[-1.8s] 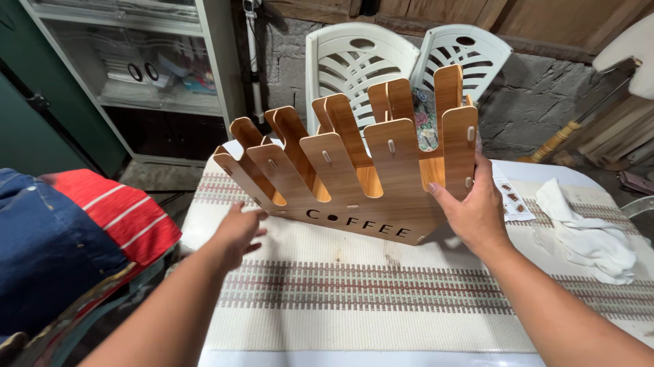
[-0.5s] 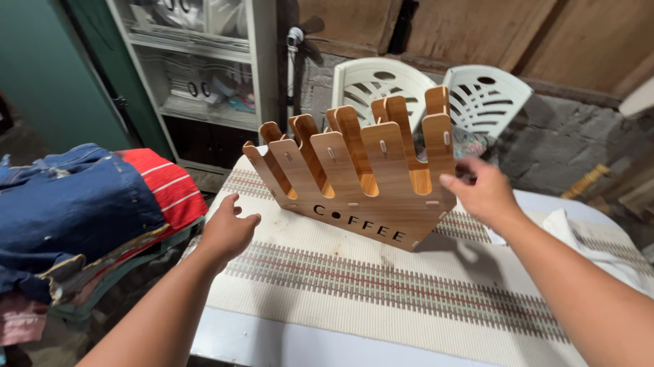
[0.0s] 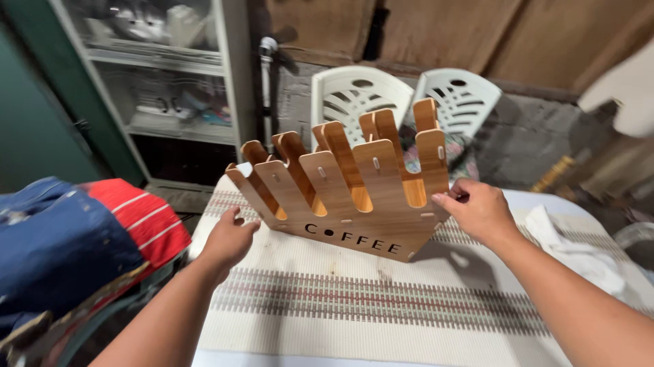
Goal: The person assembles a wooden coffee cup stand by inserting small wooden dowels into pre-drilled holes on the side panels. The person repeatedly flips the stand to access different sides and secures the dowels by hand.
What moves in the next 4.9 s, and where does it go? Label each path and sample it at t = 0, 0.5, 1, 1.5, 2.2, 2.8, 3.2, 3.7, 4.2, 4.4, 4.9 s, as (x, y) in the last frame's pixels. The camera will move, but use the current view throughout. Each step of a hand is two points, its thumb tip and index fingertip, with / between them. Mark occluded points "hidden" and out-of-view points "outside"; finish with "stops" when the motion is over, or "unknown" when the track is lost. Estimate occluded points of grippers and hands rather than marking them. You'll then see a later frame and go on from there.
wooden coffee cup stand: (349, 192) (347, 188) (356, 218) (365, 203) (365, 209) (365, 207) (370, 214) (376, 213) (355, 217) (353, 214) (329, 209)
left hand: (256, 223)/(237, 208) (281, 188)/(280, 193) (288, 180)/(285, 178) (293, 184)/(291, 170) (276, 227)/(270, 211) (378, 256)/(365, 250) (377, 259)/(366, 247) (331, 210)/(335, 216) (304, 210)/(321, 217) (320, 222)/(320, 217) (275, 201)/(256, 181)
right hand: (437, 201)/(453, 201) (445, 205)/(452, 202) (461, 187)/(462, 193) (475, 184)/(483, 186) (469, 233)/(476, 219) (472, 171)/(449, 185) (479, 190)/(451, 211) (443, 229)/(422, 232) (392, 258)/(376, 253) (386, 261)/(370, 256) (351, 260)/(343, 250)

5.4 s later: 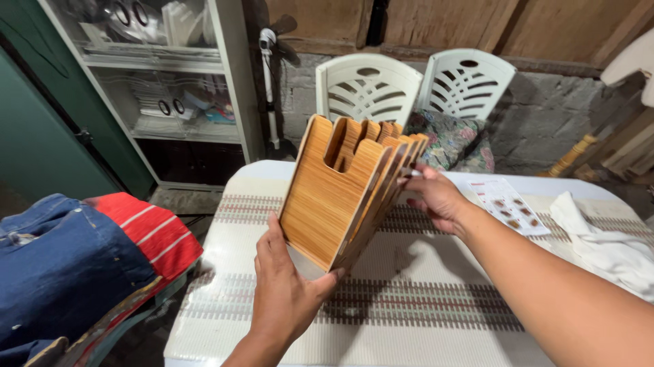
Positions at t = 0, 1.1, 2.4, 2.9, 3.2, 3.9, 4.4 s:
wooden coffee cup stand: (347, 196) (351, 186) (346, 196) (332, 200) (329, 200) (329, 191) (336, 195)
left hand: (341, 273)/(266, 210) (258, 198)/(237, 192) (323, 210)/(321, 202) (331, 228)/(316, 226) (339, 241)/(345, 247) (281, 230)/(288, 236) (297, 237)/(319, 251)
right hand: (404, 184)/(400, 164) (379, 201)/(391, 204) (450, 246)/(444, 247) (436, 205)/(436, 211) (413, 220)/(399, 235) (371, 228)/(367, 228) (376, 235)/(369, 234)

